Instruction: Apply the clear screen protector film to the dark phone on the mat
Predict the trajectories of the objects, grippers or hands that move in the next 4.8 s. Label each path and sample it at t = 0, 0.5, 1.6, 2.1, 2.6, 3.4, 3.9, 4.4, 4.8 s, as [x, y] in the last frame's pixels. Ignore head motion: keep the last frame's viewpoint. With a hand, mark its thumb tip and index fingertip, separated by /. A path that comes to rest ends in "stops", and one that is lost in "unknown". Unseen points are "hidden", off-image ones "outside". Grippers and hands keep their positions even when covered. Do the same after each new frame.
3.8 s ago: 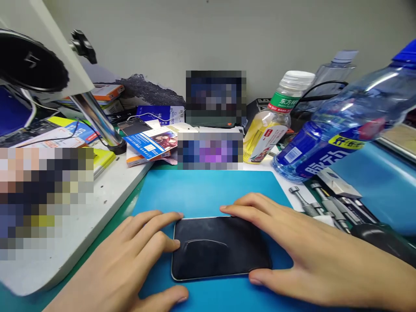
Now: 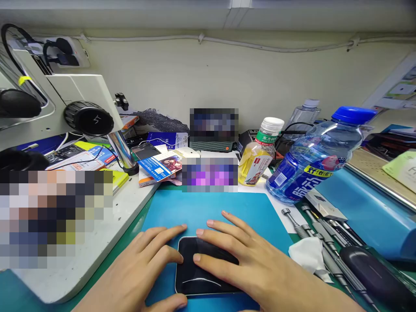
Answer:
left hand: [182, 293]/[178, 263] [177, 287]/[178, 262] [176, 286]/[178, 263] [175, 288]/[193, 256] [175, 285]/[193, 254] [175, 287]/[191, 253] [175, 288]/[191, 254] stops
right hand: outside/[192, 261] outside/[193, 260] [233, 288]/[212, 260] outside/[209, 264] outside/[210, 268] outside/[221, 289] [246, 268]/[216, 253] [245, 254]/[223, 254] [251, 251]/[220, 247]

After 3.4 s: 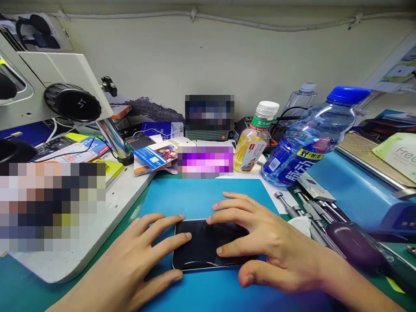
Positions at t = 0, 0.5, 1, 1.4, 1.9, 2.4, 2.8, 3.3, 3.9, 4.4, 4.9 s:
right hand: [232, 296]/[216, 262] [239, 242]/[211, 232] [237, 230]/[218, 233] [244, 227]/[215, 227] [241, 221]/[223, 228] [250, 241]/[227, 251] [243, 215]/[227, 234] [215, 238]/[220, 221] [218, 216]/[223, 223] [221, 204]/[218, 218] [216, 217]/[220, 222]

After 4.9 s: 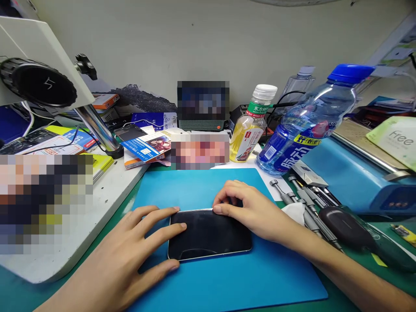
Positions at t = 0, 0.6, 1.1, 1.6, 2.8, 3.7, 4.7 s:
left hand: [171, 254]/[183, 223] [172, 255]/[184, 224] [174, 253]/[184, 227] [170, 255]/[184, 225] [173, 254]/[186, 229] [171, 254]/[187, 241] [177, 263]/[188, 243]
right hand: [212, 206]/[216, 211] [224, 249]/[211, 210] [209, 255]/[211, 213] [233, 245]/[211, 208] [209, 256]/[204, 207] [213, 218]/[203, 211] [213, 205]/[207, 205]

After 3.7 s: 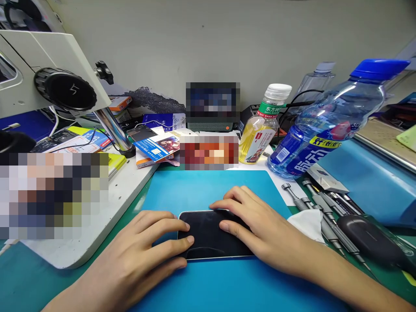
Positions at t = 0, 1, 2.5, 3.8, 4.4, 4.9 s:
left hand: [179, 253]/[195, 242] [185, 262]/[196, 244] [205, 255]/[208, 222] [206, 265]/[211, 225] [207, 265]/[206, 214] [205, 271]/[202, 212]
right hand: [221, 220]/[211, 213] [221, 207]/[215, 206] [229, 216]/[216, 213] [240, 261]/[214, 212] [258, 238]/[223, 210] [247, 239]/[220, 208]

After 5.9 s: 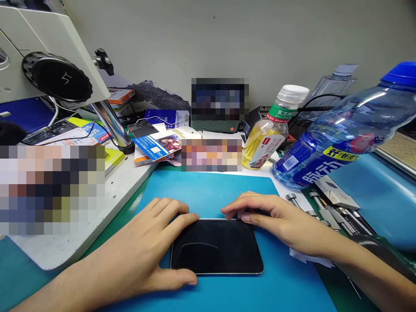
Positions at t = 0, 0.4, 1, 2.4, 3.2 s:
left hand: [197, 273]/[200, 224] [194, 278]/[199, 221] [191, 268]/[194, 233] [175, 255]/[198, 230] [173, 258]/[196, 235]
right hand: [235, 213]/[221, 215] [234, 212]/[221, 213] [225, 236]/[213, 220] [228, 241]/[214, 221] [229, 256]/[215, 222]

